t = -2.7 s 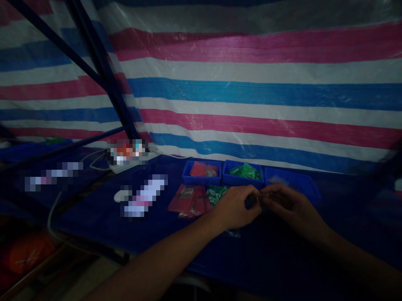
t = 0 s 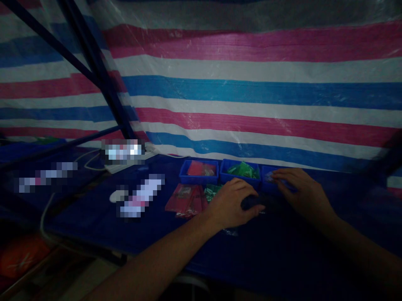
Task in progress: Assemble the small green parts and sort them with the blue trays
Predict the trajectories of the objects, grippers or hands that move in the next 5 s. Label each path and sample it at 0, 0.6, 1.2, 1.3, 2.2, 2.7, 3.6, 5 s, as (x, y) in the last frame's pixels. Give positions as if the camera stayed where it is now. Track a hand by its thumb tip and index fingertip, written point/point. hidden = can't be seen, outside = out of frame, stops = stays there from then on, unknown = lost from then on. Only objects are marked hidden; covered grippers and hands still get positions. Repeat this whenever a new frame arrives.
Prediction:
left hand: (265, 211)/(261, 199) (255, 205)/(260, 203) (257, 198)/(258, 190) (256, 196)/(258, 191) (258, 197)/(257, 197) (259, 199)/(257, 198) (257, 201)/(256, 199) (266, 204)/(265, 190)
right hand: (278, 183)/(271, 179) (273, 188)/(269, 180) (262, 199)/(260, 190) (262, 199)/(260, 191) (263, 197)/(262, 189) (262, 199)/(261, 191) (261, 203)/(258, 193) (261, 204)/(258, 196)

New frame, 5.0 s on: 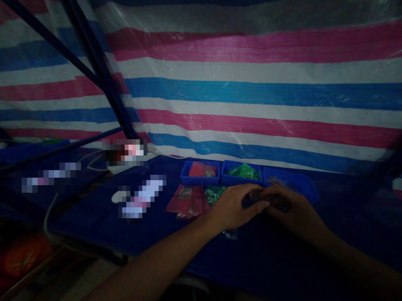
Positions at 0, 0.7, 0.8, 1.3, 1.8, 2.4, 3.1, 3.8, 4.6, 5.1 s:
small clear plastic bag: (261, 202) (264, 196) (274, 186) hidden hidden hidden hidden hidden hidden hidden
left hand: (269, 206)/(267, 192) (257, 199)/(256, 181) (257, 196)/(255, 179) (263, 202)/(263, 196) (262, 200)/(263, 196) (258, 203)/(261, 191) (258, 198)/(259, 195) (258, 198)/(260, 197) (256, 199)/(257, 196) (259, 202)/(260, 202)
right hand: (263, 206)/(260, 198) (273, 194)/(270, 189) (285, 185)/(280, 181) (256, 224)/(244, 210) (257, 217)/(248, 215) (265, 196)/(262, 193) (263, 201)/(263, 192) (263, 200)/(262, 192) (264, 200)/(262, 192) (262, 202)/(259, 193)

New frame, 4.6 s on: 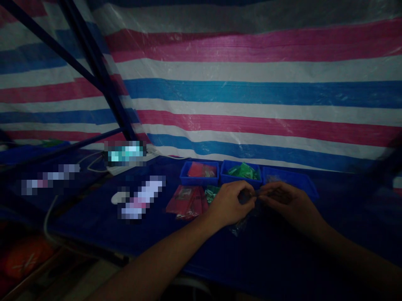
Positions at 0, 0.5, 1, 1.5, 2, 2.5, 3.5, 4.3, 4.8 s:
left hand: (255, 199)/(256, 196) (258, 202)/(259, 202) (253, 197)/(263, 194) (254, 192)/(255, 188) (257, 198)/(254, 187) (256, 192)/(260, 190) (262, 218)/(265, 212) (256, 191)/(254, 187) (256, 197)/(257, 190)
right hand: (262, 200)/(261, 192) (261, 202)/(258, 193) (265, 204)/(258, 199) (266, 197)/(262, 192) (264, 199)/(263, 192) (264, 201)/(261, 193) (268, 193)/(263, 185) (260, 208)/(256, 193) (262, 200)/(262, 191)

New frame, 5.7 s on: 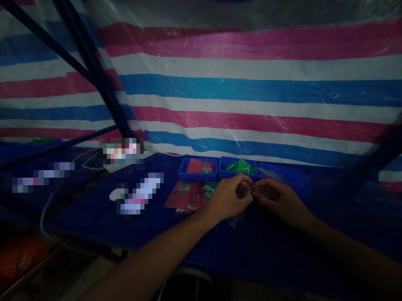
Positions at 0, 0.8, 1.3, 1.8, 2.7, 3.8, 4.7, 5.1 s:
small clear plastic bag: (252, 196) (243, 187) (246, 188) (247, 189) (249, 188) (250, 179) hidden hidden
left hand: (250, 195)/(255, 186) (243, 182)/(246, 169) (244, 184)/(246, 181) (243, 186)/(247, 181) (247, 186)/(245, 175) (250, 185)/(252, 172) (253, 188)/(256, 181) (248, 185)/(251, 179)
right hand: (254, 196)/(253, 190) (247, 187)/(248, 180) (250, 187)/(250, 181) (249, 188)/(251, 181) (252, 184)/(254, 179) (254, 189)/(246, 184) (249, 195)/(244, 196) (253, 186)/(253, 178)

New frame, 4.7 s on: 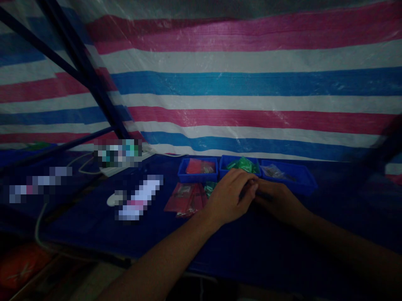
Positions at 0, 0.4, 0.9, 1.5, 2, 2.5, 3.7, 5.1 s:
right hand: (253, 196)/(247, 196) (257, 186)/(256, 177) (255, 189)/(255, 176) (255, 191)/(252, 179) (256, 188)/(255, 180) (257, 183)/(255, 183) (255, 188)/(252, 182) (258, 189)/(257, 181)

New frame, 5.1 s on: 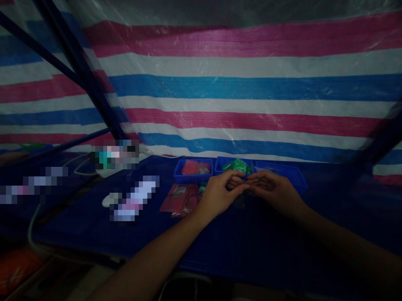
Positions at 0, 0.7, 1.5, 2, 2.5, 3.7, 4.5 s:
left hand: (249, 187)/(247, 177) (245, 191)/(246, 179) (249, 193)/(251, 185) (245, 183)/(246, 184) (242, 183)/(249, 179) stops
right hand: (250, 189)/(250, 181) (248, 191)/(247, 183) (250, 189)/(250, 179) (252, 184)/(252, 173) (248, 192)/(245, 186) (251, 186)/(252, 180) (252, 187)/(250, 185)

